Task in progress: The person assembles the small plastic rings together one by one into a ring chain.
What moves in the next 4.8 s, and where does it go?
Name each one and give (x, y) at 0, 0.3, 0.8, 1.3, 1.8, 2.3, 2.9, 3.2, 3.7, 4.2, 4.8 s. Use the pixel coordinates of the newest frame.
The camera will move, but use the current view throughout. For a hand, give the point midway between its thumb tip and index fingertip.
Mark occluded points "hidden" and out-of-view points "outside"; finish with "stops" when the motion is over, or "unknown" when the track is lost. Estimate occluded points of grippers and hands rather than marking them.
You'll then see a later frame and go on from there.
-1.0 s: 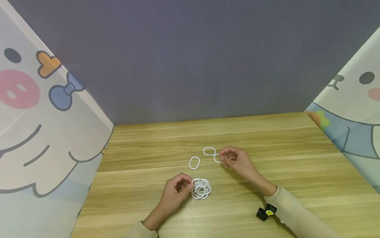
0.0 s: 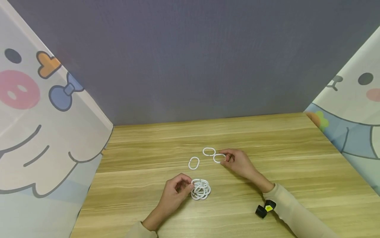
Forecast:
white plastic oval ring: (220, 159) (220, 159) (221, 159) (221, 159) (221, 162) (221, 159) (218, 159) (216, 160) (213, 162) (206, 173) (205, 175)
right hand: (221, 160) (222, 161) (223, 162) (223, 162) (224, 161) (223, 158) (219, 159) (217, 162) (214, 163) (208, 176) (206, 179)

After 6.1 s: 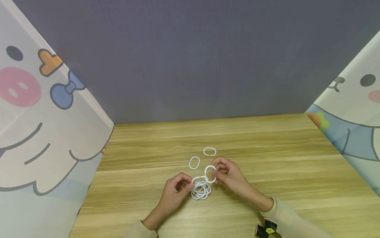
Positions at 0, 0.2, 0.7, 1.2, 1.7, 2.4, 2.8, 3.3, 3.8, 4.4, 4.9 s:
white plastic oval ring: (211, 174) (211, 174) (211, 173) (209, 171) (204, 176) (199, 181) stops
white plastic oval ring: (194, 163) (194, 163) (194, 163) (194, 163) (194, 163) (194, 163) (194, 163) (194, 163) (194, 163) (195, 163) (202, 167)
right hand: (211, 173) (212, 172) (214, 171) (214, 173) (211, 178) (207, 184) (208, 173) (203, 164) (199, 161) (197, 161) (201, 164)

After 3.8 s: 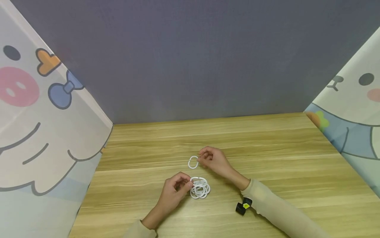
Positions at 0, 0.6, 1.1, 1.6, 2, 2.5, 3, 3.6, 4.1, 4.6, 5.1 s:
white plastic oval ring: (194, 162) (194, 162) (201, 167) (201, 168) (202, 163) (205, 168) (203, 175) (204, 177) (204, 177) (206, 172) (205, 169)
right hand: (198, 160) (196, 161) (200, 164) (200, 164) (202, 160) (205, 165) (204, 172) (204, 175) (204, 172) (206, 169) (209, 168)

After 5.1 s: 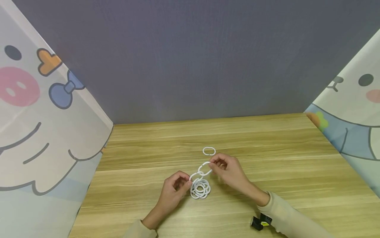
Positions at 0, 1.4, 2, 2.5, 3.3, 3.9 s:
white plastic oval ring: (205, 169) (197, 173) (195, 176) stops
right hand: (209, 168) (204, 178) (202, 181) (207, 167) (208, 153) (207, 153)

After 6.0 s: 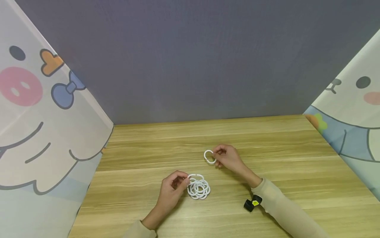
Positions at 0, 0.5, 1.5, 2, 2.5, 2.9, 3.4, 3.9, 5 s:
white plastic ring chain: (198, 188) (198, 188) (198, 189) (198, 188) (199, 188) (200, 188) (200, 188) (202, 186) (206, 177)
white plastic oval ring: (195, 178) (195, 178) (195, 178) (195, 178) (196, 177) (199, 177) (205, 173) (216, 166) (229, 157)
white plastic oval ring: (210, 157) (207, 160) (201, 171) (201, 172) (206, 170) (206, 166) (212, 160) (222, 154) (236, 147)
right hand: (213, 157) (212, 162) (202, 169) (203, 170) (206, 168) (208, 165) (215, 159) (227, 153) (241, 146)

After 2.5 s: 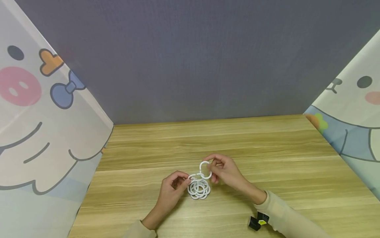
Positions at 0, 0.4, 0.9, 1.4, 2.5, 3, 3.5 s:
white plastic ring chain: (199, 188) (199, 188) (200, 188) (202, 186) (206, 177) (208, 176) (207, 169)
white plastic oval ring: (196, 177) (199, 177) (205, 173) (216, 166) (229, 157) (234, 155) (235, 156)
white plastic oval ring: (205, 170) (206, 166) (212, 160) (222, 154) (236, 147) (242, 145) (247, 149)
left hand: (189, 184) (190, 184) (187, 181) (191, 186) (186, 188) (180, 187) (173, 184)
right hand: (205, 168) (208, 165) (215, 159) (227, 153) (241, 146) (249, 144) (254, 148)

